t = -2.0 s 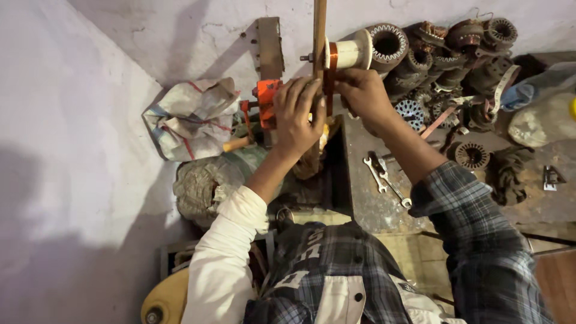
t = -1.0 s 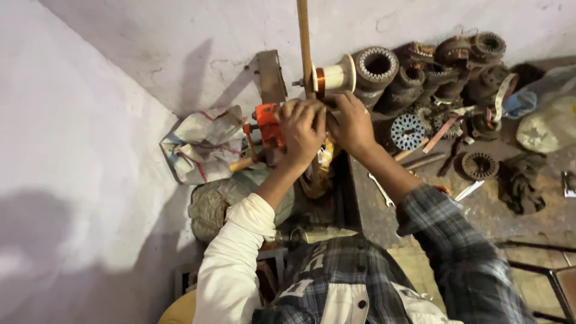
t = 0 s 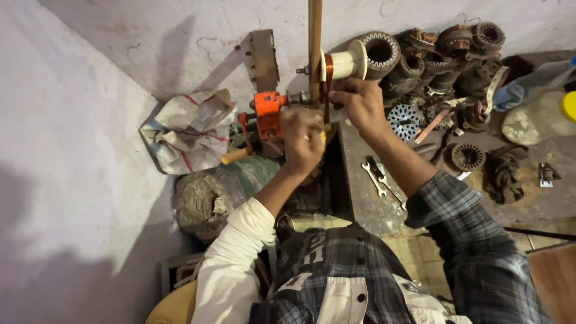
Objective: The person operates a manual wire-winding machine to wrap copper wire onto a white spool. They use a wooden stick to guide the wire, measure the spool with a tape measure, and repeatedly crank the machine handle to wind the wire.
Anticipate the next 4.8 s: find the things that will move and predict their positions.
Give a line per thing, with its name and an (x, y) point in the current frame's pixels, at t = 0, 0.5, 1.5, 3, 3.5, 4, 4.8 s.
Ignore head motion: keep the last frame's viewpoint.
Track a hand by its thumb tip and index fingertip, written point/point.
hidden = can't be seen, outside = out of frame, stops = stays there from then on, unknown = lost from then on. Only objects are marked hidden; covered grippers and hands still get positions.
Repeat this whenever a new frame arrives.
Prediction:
wooden winding bar: (315, 86) (315, 86) (315, 86) (312, 59) (309, 81) (313, 99) (313, 99)
left hand: (313, 125)/(317, 123) (323, 146)/(326, 142) (282, 47)/(272, 40) (322, 88)/(323, 86) (324, 92)/(317, 83) (279, 131)/(262, 115) (238, 152)/(244, 130)
right hand: (334, 93)/(331, 89) (337, 93)/(334, 91) (344, 92)/(345, 97) (329, 90)/(332, 95) (468, 314)/(436, 301) (414, 88)/(410, 79) (344, 202)/(343, 214)

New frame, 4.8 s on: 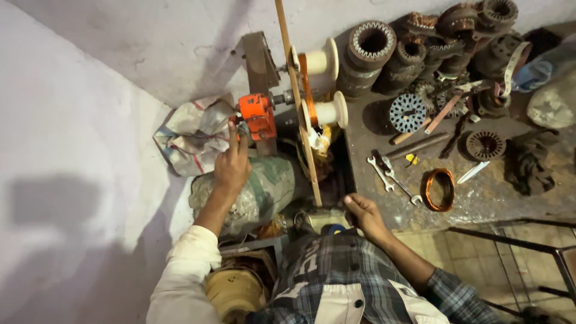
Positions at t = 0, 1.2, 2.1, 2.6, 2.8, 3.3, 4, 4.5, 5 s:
white spool with copper wire: (314, 62) (324, 82) (319, 73) (318, 71) (322, 66) (324, 81) (324, 83) (323, 82) (320, 81)
winding machine crank handle: (234, 157) (226, 113) (223, 99) (203, 134) (206, 81) (219, 162) (227, 163) (222, 99) (198, 111)
left hand: (238, 153)/(241, 132) (245, 92)/(243, 88) (242, 85)/(232, 69) (214, 129)/(215, 104) (224, 74)/(214, 51) (237, 164)/(232, 144) (240, 160)/(233, 150) (239, 83)/(232, 75) (216, 109)/(210, 89)
right hand: (347, 198)/(346, 210) (337, 215)/(327, 206) (339, 218)/(328, 207) stops

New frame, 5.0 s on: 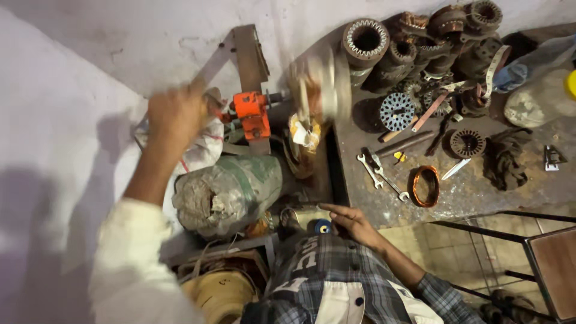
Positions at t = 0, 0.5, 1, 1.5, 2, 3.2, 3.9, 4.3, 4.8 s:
white spool with copper wire: (320, 79) (317, 67) (321, 62) (317, 69) (316, 67) (316, 61) (320, 74) (320, 72) (314, 67)
winding machine crank handle: (187, 108) (226, 153) (203, 81) (196, 138) (224, 141) (187, 84) (189, 124) (220, 117) (185, 85)
left hand: (206, 105)/(200, 84) (244, 153)/(230, 149) (226, 72)/(211, 48) (209, 131)/(205, 113) (241, 133)/(230, 125) (207, 85)/(198, 57) (203, 117)/(199, 113) (237, 114)/(226, 85) (204, 77)/(191, 30)

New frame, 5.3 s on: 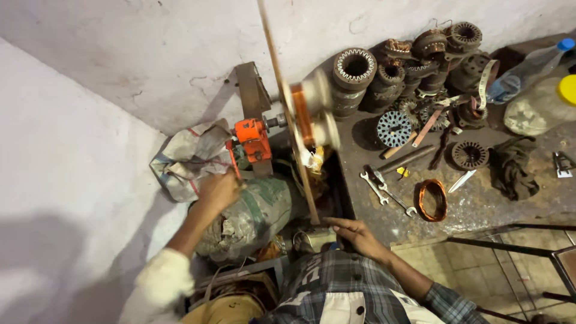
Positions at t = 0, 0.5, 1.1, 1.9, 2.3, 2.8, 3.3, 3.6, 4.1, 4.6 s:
white spool with copper wire: (308, 94) (314, 103) (310, 97) (309, 89) (311, 92) (312, 103) (311, 97) (313, 100) (309, 92) (319, 101)
winding machine crank handle: (225, 186) (217, 125) (197, 111) (194, 118) (229, 159) (194, 129) (231, 165) (210, 178) (211, 115) (229, 165)
left hand: (243, 187)/(232, 179) (231, 109)/(226, 100) (215, 107)/(204, 85) (213, 115)/(203, 93) (248, 149)/(238, 145) (209, 119)/(204, 94) (250, 160)/(238, 159) (223, 177)/(222, 162) (230, 102)/(221, 91) (248, 156)/(242, 151)
right hand: (335, 228)/(325, 220) (336, 230)/(326, 221) (338, 232)/(327, 223) (338, 230)/(327, 222) (338, 226)/(328, 216) (337, 230)/(326, 222) (335, 225)/(325, 215) (336, 224)/(326, 212) (337, 222)/(328, 209) (332, 213)/(321, 202)

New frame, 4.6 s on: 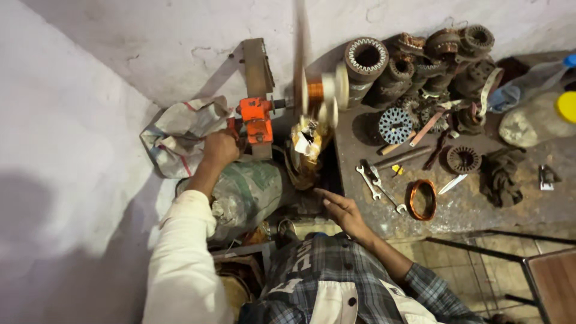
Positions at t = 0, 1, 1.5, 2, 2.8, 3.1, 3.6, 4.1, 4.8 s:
wooden winding bar: (300, 95) (300, 112) (300, 125) (298, 109) (298, 109) (298, 109) (298, 109) (297, 102) (298, 91)
white spool with copper wire: (324, 89) (317, 72) (319, 70) stops
winding machine crank handle: (226, 144) (227, 160) stops
short piece of thin wire: hidden hidden hidden (339, 159) (320, 151) (324, 154) (340, 114) (324, 106) (323, 107)
left hand: (245, 138)/(240, 132) (312, 181)/(311, 166) (317, 201)/(304, 173) (318, 160)/(315, 155) (316, 157)/(313, 152) (314, 151)/(312, 146) (298, 136)/(292, 127) (322, 143)/(314, 117) (309, 113)/(297, 90)
right hand: (326, 203)/(316, 191) (399, 219)/(387, 188) (363, 262)/(365, 262) (366, 165)/(365, 156) (334, 170)/(330, 153) (336, 162)/(334, 162) (352, 124)/(347, 115) (330, 104)/(328, 98) (329, 107)/(325, 106)

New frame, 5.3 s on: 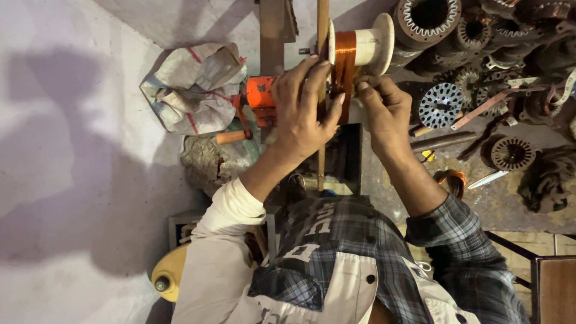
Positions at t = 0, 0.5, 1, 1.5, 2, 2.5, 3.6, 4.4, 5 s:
wooden winding bar: (322, 76) (322, 59) (323, 63) (323, 78) (326, 73) (327, 78) (320, 70) outside (328, 90)
left hand: (343, 96)/(323, 63) (334, 88)/(331, 83) (347, 94)/(345, 89) (331, 108)/(331, 106) (334, 58)/(312, 17) (342, 60)/(321, 18) (355, 98)/(353, 78) (364, 25)/outside (321, 113)/(294, 82)
right hand: (363, 86)/(356, 84) (363, 82)/(369, 81) (351, 95)/(354, 78) (355, 82)/(353, 87) (370, 85)/(373, 74) (370, 89)/(373, 85) (372, 85)/(372, 83) (370, 138)/(366, 122) outside/(568, 289)

